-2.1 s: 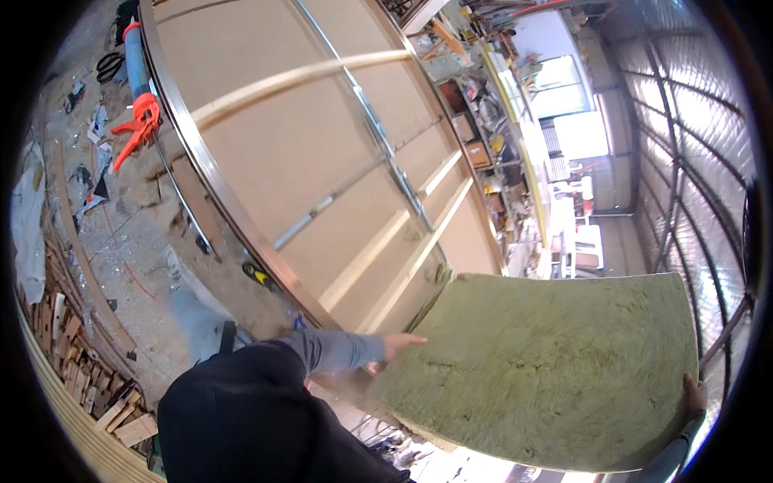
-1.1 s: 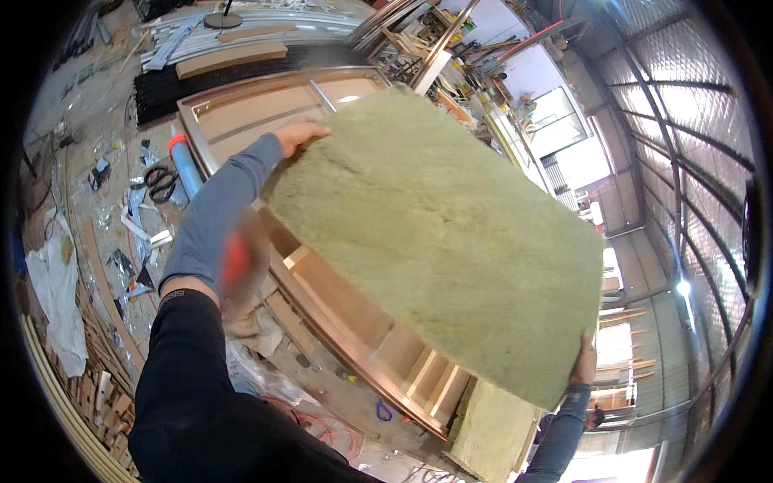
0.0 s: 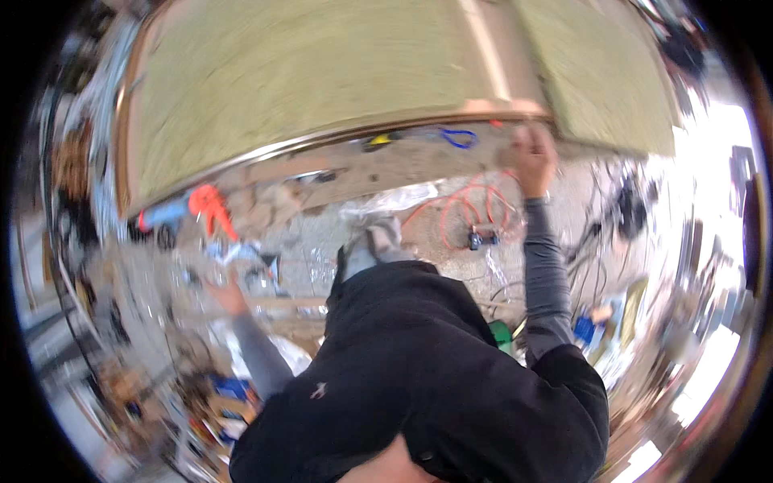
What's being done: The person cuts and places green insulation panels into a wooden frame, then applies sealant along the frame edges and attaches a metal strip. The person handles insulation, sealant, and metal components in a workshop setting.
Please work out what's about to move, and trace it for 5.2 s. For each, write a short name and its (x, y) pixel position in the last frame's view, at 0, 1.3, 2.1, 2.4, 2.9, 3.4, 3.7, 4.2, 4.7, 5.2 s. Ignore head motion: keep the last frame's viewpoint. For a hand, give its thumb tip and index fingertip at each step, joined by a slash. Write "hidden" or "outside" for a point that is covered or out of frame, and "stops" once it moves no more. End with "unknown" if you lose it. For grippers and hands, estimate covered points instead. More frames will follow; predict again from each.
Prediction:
green insulation panel: (308, 72) (308, 72) (308, 72) (308, 72) (308, 72) (308, 72) (308, 72) (268, 72) (278, 75) (274, 75)
steel cleaver: hidden (406, 177) (479, 165) (490, 197) (506, 232) (332, 139) (276, 17) outside outside outside
left hand: (223, 271)/(202, 272) (485, 163)/(507, 148) (482, 180)/(496, 163) (490, 182)/(501, 162) (499, 256)/(498, 242) (322, 156)/(328, 144) (231, 54)/(223, 35) (242, 1)/outside outside outside
right hand: (519, 134)/(524, 126) (413, 187)/(409, 189) (483, 124)/(484, 122) (482, 213)/(480, 219) (468, 284)/(478, 277) (370, 207)/(376, 208) (300, 45)/(305, 58) outside outside outside

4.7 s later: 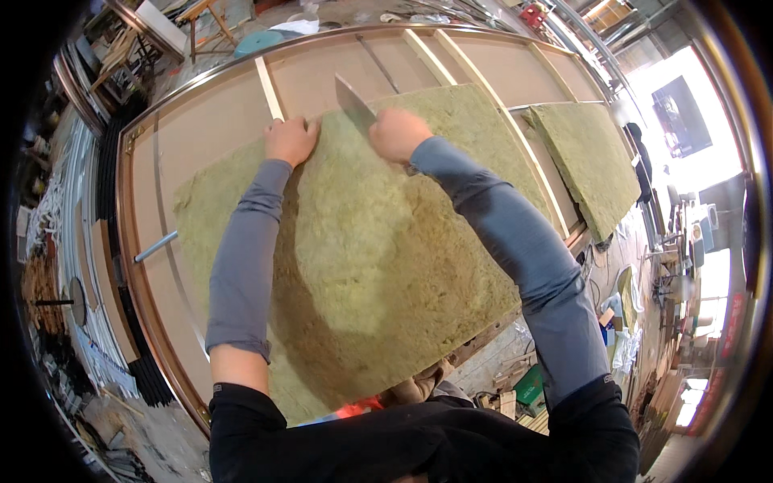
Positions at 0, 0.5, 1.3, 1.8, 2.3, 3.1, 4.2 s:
green insulation panel: (362, 242) (355, 241) (364, 239) (380, 240) (341, 253) (337, 271) (295, 279)
steel cleaver: (355, 105) (353, 100) (381, 148) (474, 326) (411, 253) (214, 290) (408, 187)
left hand: (317, 121)/(303, 130) (332, 118)/(314, 127) (327, 120)/(314, 125) (319, 119)/(306, 115) (216, 318)/(195, 315) (238, 314)/(238, 308) (193, 260)/(196, 258)
right hand: (375, 131)/(382, 133) (377, 130)/(381, 133) (412, 190)/(417, 197) (505, 360)/(509, 358) (488, 283)/(496, 276) (246, 263)/(250, 255) (448, 200)/(463, 204)

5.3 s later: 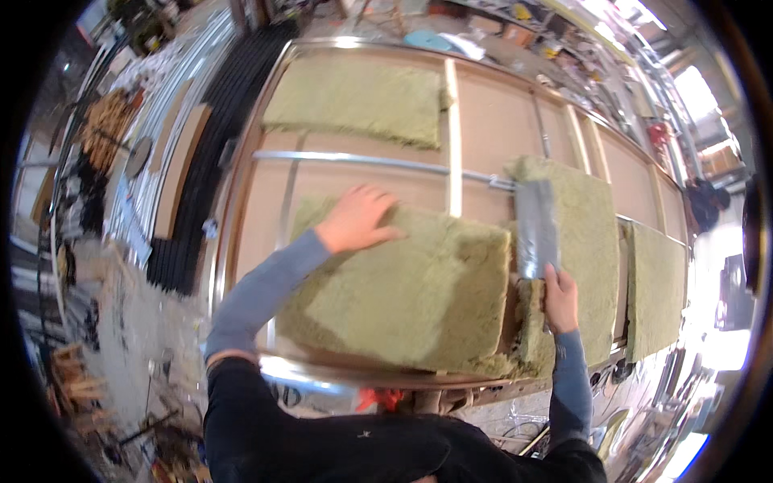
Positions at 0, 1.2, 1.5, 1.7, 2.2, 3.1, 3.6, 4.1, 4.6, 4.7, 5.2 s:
green insulation panel: (399, 287) (359, 253) (348, 276) stops
steel cleaver: (535, 229) (566, 356) (607, 354) (607, 303) (544, 236) (601, 276) (604, 283) (575, 290) (566, 297) stops
green insulation half panel: (570, 248) (570, 248) (570, 248) (559, 277) (541, 282) (538, 283) (496, 276) (475, 275) (438, 276) (438, 275) (413, 285)
small green insulation piece: hidden hidden hidden hidden hidden hidden (556, 217) (550, 216) (537, 206) (541, 202) (565, 149)
left hand: (401, 225)/(395, 194) (353, 186)/(337, 166) (501, 278)/(488, 262) (540, 290)/(525, 287) (514, 289)/(494, 279) (509, 283)/(487, 270) (463, 270)/(440, 253) (450, 243)/(423, 219) (434, 213)/(415, 193) (430, 214)/(412, 194) (410, 224)/(396, 196)
right hand: (549, 267)/(542, 283) (555, 392)/(545, 404) (595, 384)/(588, 392) (612, 332)/(612, 335) (570, 243)/(570, 237) (620, 292)/(623, 291) (613, 302)/(614, 308) (574, 313)/(571, 320) (571, 217)/(554, 216) (577, 213)/(560, 210) (588, 182)/(576, 171)

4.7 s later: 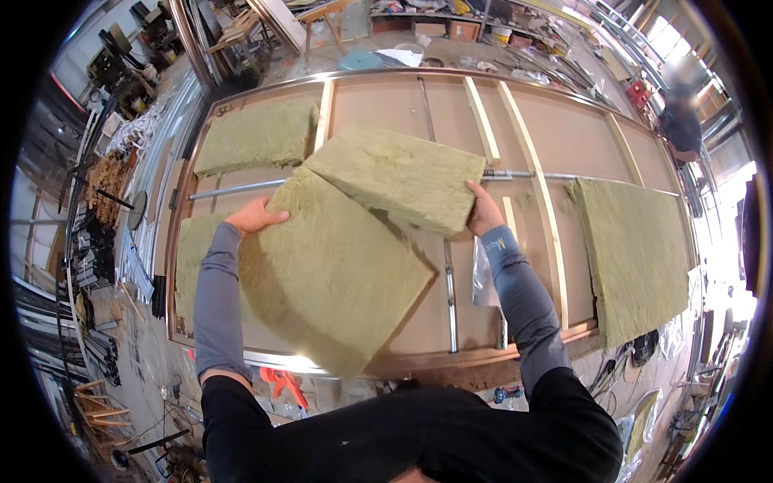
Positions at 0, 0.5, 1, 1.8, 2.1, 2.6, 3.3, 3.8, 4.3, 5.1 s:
steel cleaver: (483, 275) (483, 275) (483, 275) (483, 275) (486, 271) (486, 267) (441, 243) (360, 197) (359, 297) (428, 343)
green insulation half panel: (335, 272) (313, 283) (332, 273) (381, 276) (381, 276) (381, 276) (376, 267) (383, 274) (399, 261) (383, 264)
small green insulation piece: (399, 178) (419, 117) (369, 120) (374, 120) stops
narrow green insulation strip: hidden hidden hidden hidden hidden hidden hidden hidden (335, 262) (340, 235)
left hand: (288, 216)/(286, 204) (272, 227)/(272, 208) (307, 216)/(313, 194) (380, 165)/(375, 150) (381, 162)/(374, 152) (386, 167)/(371, 150) (332, 273)/(307, 256) (334, 240)/(316, 231) (333, 239)/(314, 229) (323, 195)/(321, 187)
right hand: (468, 179)/(456, 182) (472, 141)/(461, 135) (382, 151)/(377, 159) (513, 315)/(526, 306) (502, 326)/(517, 310) (498, 326)/(503, 320) (461, 300)/(454, 298) (354, 234)/(362, 238) (373, 350)/(378, 347) (452, 396)/(444, 395)

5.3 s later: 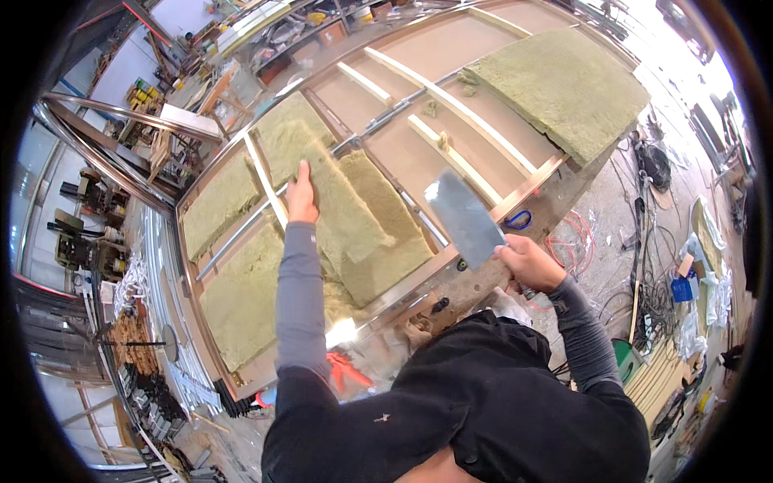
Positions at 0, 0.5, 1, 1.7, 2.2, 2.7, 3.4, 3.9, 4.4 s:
green insulation panel: (565, 87) (565, 87) (565, 87) (565, 87) (565, 87) (565, 87) (565, 87) (577, 98) (585, 82)
steel cleaver: (464, 217) (530, 193) (548, 182) (541, 191) (414, 223) (486, 188) (630, 206) (660, 178) (657, 114)
narrow green insulation strip: (338, 199) (418, 175) (431, 175) (442, 158) stops
ragged green insulation scrap: (338, 304) (338, 304) (338, 304) (321, 294) (319, 304) (414, 155) (481, 143) stops
left hand: (303, 159)/(302, 168) (396, 143)/(389, 157) (437, 156)/(427, 149) (327, 277)/(315, 274) (314, 315)/(303, 315) (401, 164)/(388, 161) (539, 155)/(523, 142) (537, 120)/(530, 127) (548, 110)/(534, 111)
right hand: (494, 251)/(488, 258) (560, 223)/(557, 234) (579, 213)/(577, 222) (574, 215)/(568, 225) (453, 237)/(455, 246) (522, 218)/(517, 225) (631, 244)/(622, 249) (663, 208)/(656, 212) (669, 139)/(666, 144)

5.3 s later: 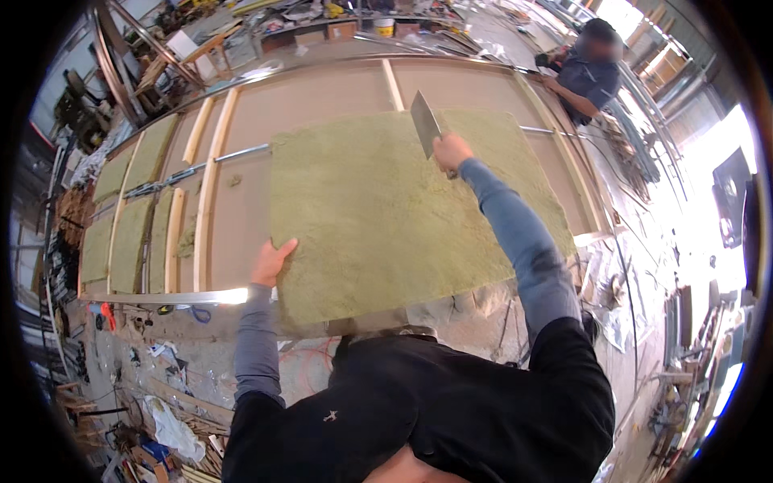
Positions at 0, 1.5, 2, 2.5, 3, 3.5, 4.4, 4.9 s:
green insulation panel: (405, 211) (405, 197) (401, 198) (407, 204) (342, 208) (296, 213) (308, 201) (311, 198)
steel cleaver: (425, 123) (411, 106) (404, 111) (435, 192) (474, 291) (278, 162) (343, 179) (392, 185)
left hand: (293, 243)/(288, 234) (298, 242)/(290, 233) (295, 242)/(288, 232) (297, 243)/(289, 233) (279, 239)/(272, 230) (262, 222)/(255, 217) (267, 226)/(263, 225) (258, 236)/(254, 231)
right hand: (435, 141)/(437, 154) (419, 120)/(425, 133) (415, 132)/(419, 139) (451, 226)/(457, 232) (496, 328)/(505, 333) (313, 160)/(326, 158) (379, 171)/(387, 168) (435, 185)/(440, 182)

